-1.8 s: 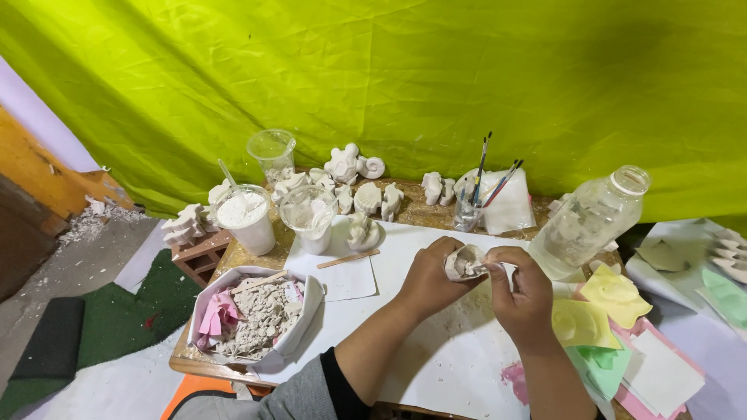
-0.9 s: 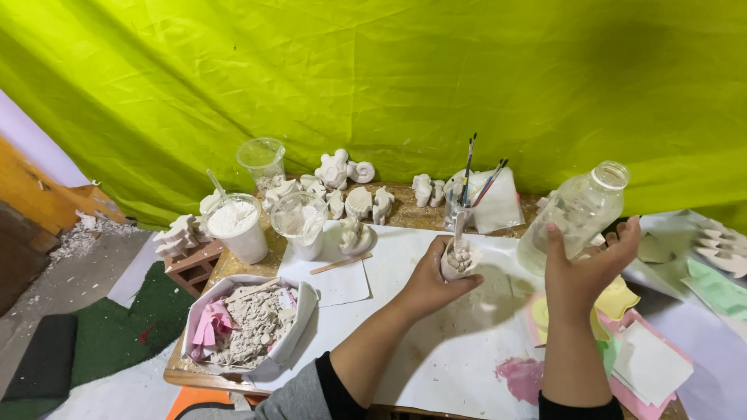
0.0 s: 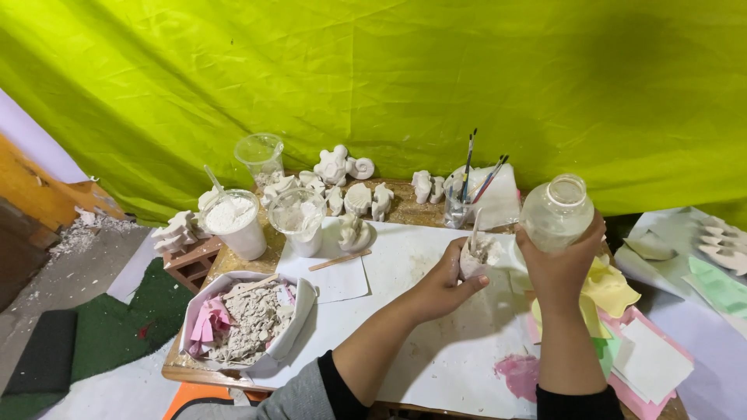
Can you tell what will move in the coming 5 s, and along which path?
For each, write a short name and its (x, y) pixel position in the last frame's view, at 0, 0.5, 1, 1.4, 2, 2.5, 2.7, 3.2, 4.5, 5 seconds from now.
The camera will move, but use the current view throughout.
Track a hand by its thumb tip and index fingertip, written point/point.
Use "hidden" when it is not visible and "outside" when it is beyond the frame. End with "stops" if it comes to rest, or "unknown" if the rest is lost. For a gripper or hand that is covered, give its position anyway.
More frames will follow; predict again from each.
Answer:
clear plastic water bottle: (557, 215) (524, 225) (505, 228) (504, 228) (505, 229) (505, 228) (505, 228) (506, 230) (566, 213) (564, 211)
small plastic mixing cup of plaster: (475, 259) (471, 244) (459, 241) (456, 241) (453, 241) (453, 240) (452, 240) (452, 240) (453, 251) (466, 267)
plaster-coated plastic stirring spoon: (475, 229) (467, 216) (456, 213) (451, 214) (449, 215) (449, 214) (448, 215) (447, 215) (445, 227) (467, 244)
left hand: (483, 278)/(478, 245) (477, 262)/(468, 227) (468, 256)/(460, 223) (467, 256)/(459, 227) (464, 255)/(458, 231) (463, 256)/(458, 231) (463, 256)/(458, 231) (462, 255)/(458, 231) (471, 271)/(461, 242) (479, 292)/(472, 261)
right hand: (514, 230)/(588, 208) (492, 240)/(550, 206) (483, 235)/(531, 213) (490, 231)/(526, 215) (496, 228)/(527, 213) (496, 229)/(529, 212) (496, 230)/(528, 213) (493, 231)/(529, 213) (530, 226)/(592, 207) (497, 244)/(512, 225)

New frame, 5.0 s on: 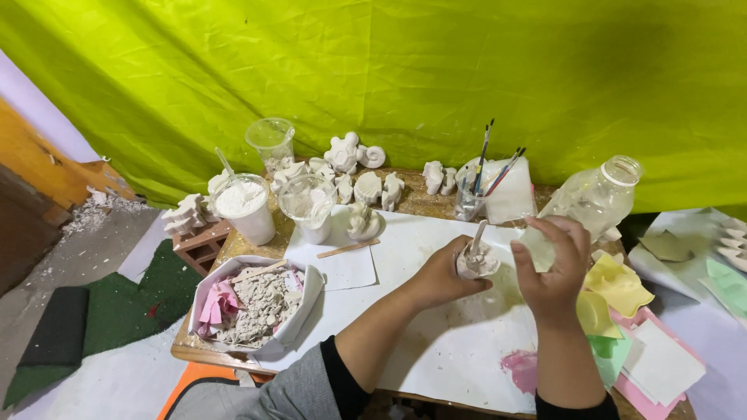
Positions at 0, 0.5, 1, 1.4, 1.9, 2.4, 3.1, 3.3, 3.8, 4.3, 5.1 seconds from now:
small plastic mixing cup of plaster: (476, 261) (463, 247) (474, 260) (468, 250) (474, 260) (466, 253) (462, 250) (464, 253) (469, 257) (462, 252) (470, 254)
plaster-coated plastic stirring spoon: (479, 238) (484, 253) (490, 249) (497, 245) (496, 246) (487, 253) (488, 253) (490, 251) (490, 247) (487, 251) (496, 246)
left hand: (489, 287)/(482, 255) (480, 269)/(470, 244) (489, 284)/(481, 256) (483, 271)/(472, 245) (488, 284)/(479, 254) (482, 274)/(475, 249) (479, 266)/(469, 245) (482, 268)/(472, 247) (481, 279)/(476, 252) (479, 269)/(469, 249) (479, 277)/(472, 246)
right hand: (510, 240)/(527, 220) (481, 252)/(480, 253) (485, 245)/(484, 245) (494, 243)/(497, 244) (489, 241)/(495, 242) (484, 248)/(489, 250) (481, 248)/(486, 251) (485, 250)/(488, 251) (481, 241)/(490, 245) (480, 249)/(485, 252) (493, 239)/(503, 245)

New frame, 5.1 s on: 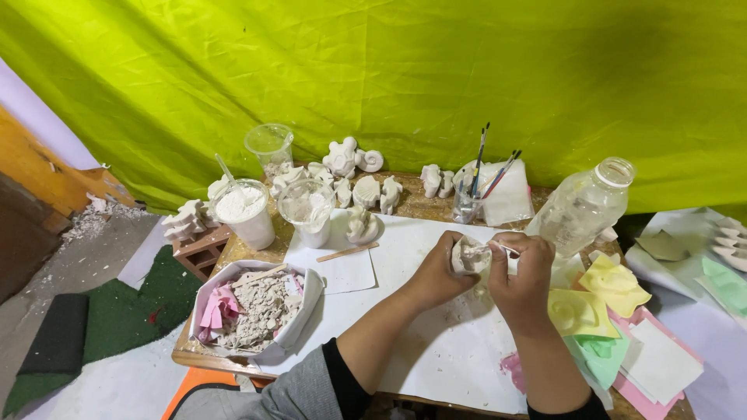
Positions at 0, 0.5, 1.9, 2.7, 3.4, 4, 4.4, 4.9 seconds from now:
plaster-coated plastic stirring spoon: (494, 247) (484, 255) (484, 250) (482, 252) (478, 257) (483, 251) (483, 251) (477, 258)
right hand: (491, 241)/(501, 246) (477, 251)/(482, 255) (473, 253)/(478, 248) (472, 253)/(477, 248) (472, 258)/(474, 253) (481, 247)/(483, 247) (475, 250)/(479, 247) (467, 256)/(472, 253)

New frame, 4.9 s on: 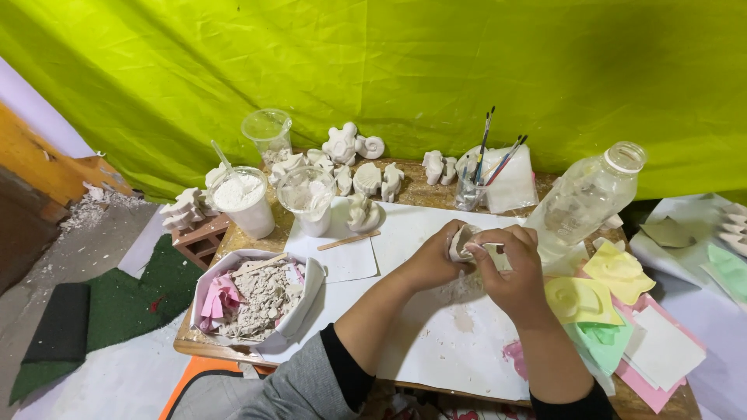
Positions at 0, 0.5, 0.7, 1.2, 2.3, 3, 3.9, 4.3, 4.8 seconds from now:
right hand: (470, 244)/(476, 241) (476, 241)/(475, 243) (471, 240)/(472, 242) (474, 246)/(474, 244) (479, 235)/(483, 233) (477, 236)/(480, 238) (484, 237)/(485, 239) (474, 244)/(476, 247) (474, 243)/(479, 243)

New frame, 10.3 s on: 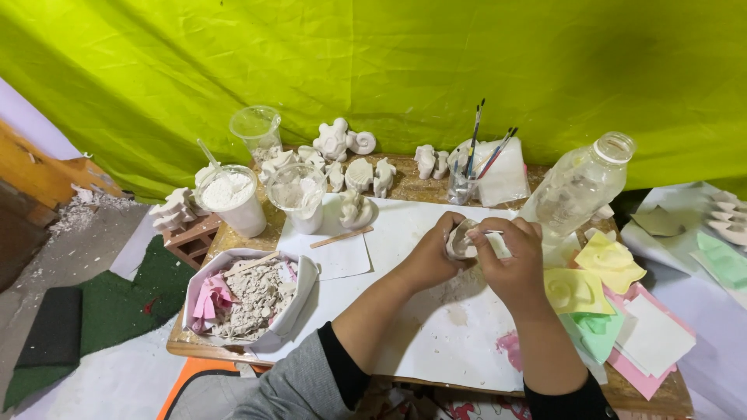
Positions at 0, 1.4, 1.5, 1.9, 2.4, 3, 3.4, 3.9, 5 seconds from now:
clear plastic water bottle: (577, 188) (554, 193) (548, 195) (518, 206) (503, 211) (498, 214) (501, 212) (503, 211) (579, 191)
small plastic mixing cup of plaster: (462, 240) (477, 229) (475, 226) (468, 221) (460, 225) (451, 229) (450, 227) (453, 224) (443, 240)
plaster-coated plastic stirring spoon: (483, 233) (507, 210) (507, 207) (501, 211) (499, 223) (484, 234) (484, 232) (486, 230) (470, 247)
left hand: (471, 265)/(469, 229) (480, 246)/(471, 216) (478, 245)/(469, 213) (471, 243)/(463, 208) (471, 246)/(462, 210) (473, 255)/(460, 213) (471, 253)/(459, 215) (471, 252)/(459, 212) (452, 272)/(448, 235)
right hand: (473, 231)/(477, 230) (506, 205)/(589, 179) (500, 214)/(579, 183) (483, 224)/(533, 193) (476, 220)/(527, 194) (490, 212)/(526, 199) (498, 211)/(528, 196) (492, 214)/(529, 194) (532, 203)/(611, 184)

